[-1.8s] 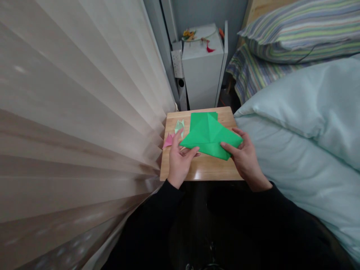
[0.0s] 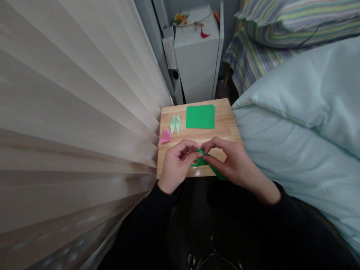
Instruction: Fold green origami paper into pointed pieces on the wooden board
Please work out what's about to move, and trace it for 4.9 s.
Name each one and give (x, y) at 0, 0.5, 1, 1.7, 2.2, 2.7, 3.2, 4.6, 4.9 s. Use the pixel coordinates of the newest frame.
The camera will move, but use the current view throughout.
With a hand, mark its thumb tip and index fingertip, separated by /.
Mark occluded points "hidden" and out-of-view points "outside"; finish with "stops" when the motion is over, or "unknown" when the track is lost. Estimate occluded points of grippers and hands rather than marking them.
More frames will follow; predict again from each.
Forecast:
creased green origami paper: (209, 160) (218, 169) (217, 169) (215, 173) (216, 172) (215, 173) (217, 176) (220, 174) (220, 174)
left hand: (204, 152)/(200, 150) (203, 153)/(201, 152) (202, 157)/(201, 157) (203, 156)/(205, 157) (201, 156)/(203, 157) (202, 151)/(200, 156) (208, 153)/(201, 161) (203, 151)/(200, 153) (202, 151)/(199, 152)

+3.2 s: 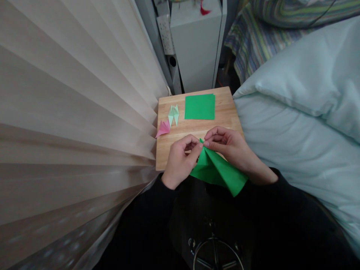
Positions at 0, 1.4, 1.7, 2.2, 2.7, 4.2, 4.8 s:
left hand: (207, 144)/(200, 152) (202, 141)/(199, 144) (201, 141)/(198, 143) (195, 136)/(194, 138) (203, 140)/(200, 141) (205, 141)/(200, 144) (200, 139)/(196, 141)
right hand: (201, 146)/(205, 141) (197, 148)/(204, 151) stops

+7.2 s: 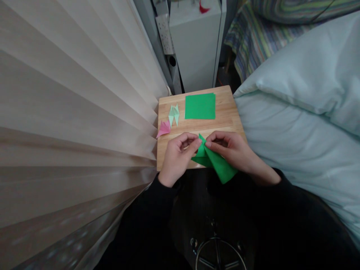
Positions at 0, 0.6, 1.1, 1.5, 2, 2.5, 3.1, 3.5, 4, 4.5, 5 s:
creased green origami paper: (215, 160) (211, 160) (214, 161) (218, 165) (219, 166) (219, 180) (212, 167) (210, 147) (211, 154) (213, 156) (215, 157)
left hand: (205, 141)/(201, 142) (202, 144)/(200, 139) (203, 146)/(200, 136) (199, 140)/(200, 137) (209, 145)/(201, 146) (211, 149)/(210, 146) (212, 147)/(204, 148) (204, 139)/(197, 141) (202, 138)/(197, 136) (200, 138)/(195, 139) (202, 140)/(198, 142)
right hand: (201, 146)/(206, 148) (207, 148)/(205, 143) (212, 142)/(210, 145) (209, 142)/(208, 145) (205, 143)/(208, 152) (205, 159)/(212, 160) (208, 141)/(211, 141) (205, 144)/(206, 148) (204, 146)/(206, 152) (204, 147)/(207, 153) (198, 147)/(206, 153)

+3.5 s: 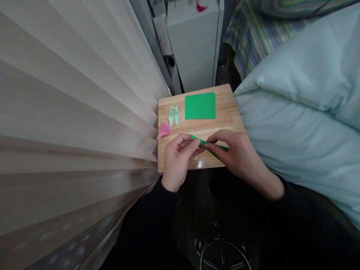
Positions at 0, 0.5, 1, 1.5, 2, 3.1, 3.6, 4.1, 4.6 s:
creased green origami paper: (210, 148) (212, 155) (214, 157) (216, 159) (214, 161) (216, 159) (214, 160) (214, 161) (210, 166)
left hand: (204, 141)/(197, 142) (202, 139)/(197, 137) (200, 139)/(195, 140) (203, 141)/(198, 143) (203, 140)/(199, 145) (207, 143)/(203, 147) (207, 143)/(202, 148) (205, 143)/(200, 150) (205, 144)/(198, 152)
right hand: (206, 145)/(207, 149) (204, 147)/(207, 153) (204, 148)/(208, 154) (198, 149)/(206, 154) (201, 152)/(205, 156) (205, 153)/(210, 154) (206, 153)/(208, 155) (207, 154)/(208, 158) (198, 160)/(203, 162)

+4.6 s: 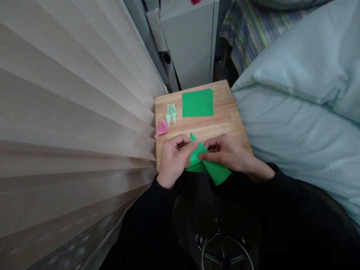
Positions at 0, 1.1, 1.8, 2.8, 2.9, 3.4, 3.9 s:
creased green origami paper: (208, 164) (205, 165) (208, 164) (207, 164) (203, 165) (202, 165) (192, 148)
left hand: (202, 141)/(195, 150) (199, 141)/(194, 145) (198, 141)/(193, 142) (198, 139)/(195, 144) (195, 138)/(192, 142) (192, 138)/(190, 142) (176, 131)/(174, 136)
right hand: (195, 158)/(200, 159) (197, 159)/(206, 162) (194, 156)/(202, 160) (194, 154)/(199, 154) (193, 156)/(199, 157) (194, 162)/(198, 162) (200, 149)/(203, 141)

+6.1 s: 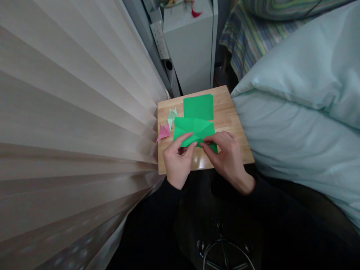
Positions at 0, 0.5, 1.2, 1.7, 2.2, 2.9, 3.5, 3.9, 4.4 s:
creased green origami paper: (195, 132) (195, 134) (196, 134) (197, 138) (206, 149) (207, 148) (206, 150) (207, 157) (211, 163)
left hand: (196, 142)/(192, 134) (198, 142)/(195, 135) (196, 142)/(195, 136) (195, 144)/(194, 137) (200, 152)/(199, 146) (200, 150)/(196, 140) (200, 150)/(198, 150) (201, 146)/(197, 151) (202, 147)/(198, 151)
right hand: (201, 144)/(202, 146) (203, 142)/(203, 147) (204, 142)/(204, 146) (209, 136)/(204, 139) (212, 140)/(214, 137) (212, 140)/(218, 143) (206, 145)/(205, 143) (203, 156)/(203, 158) (202, 156)/(202, 160)

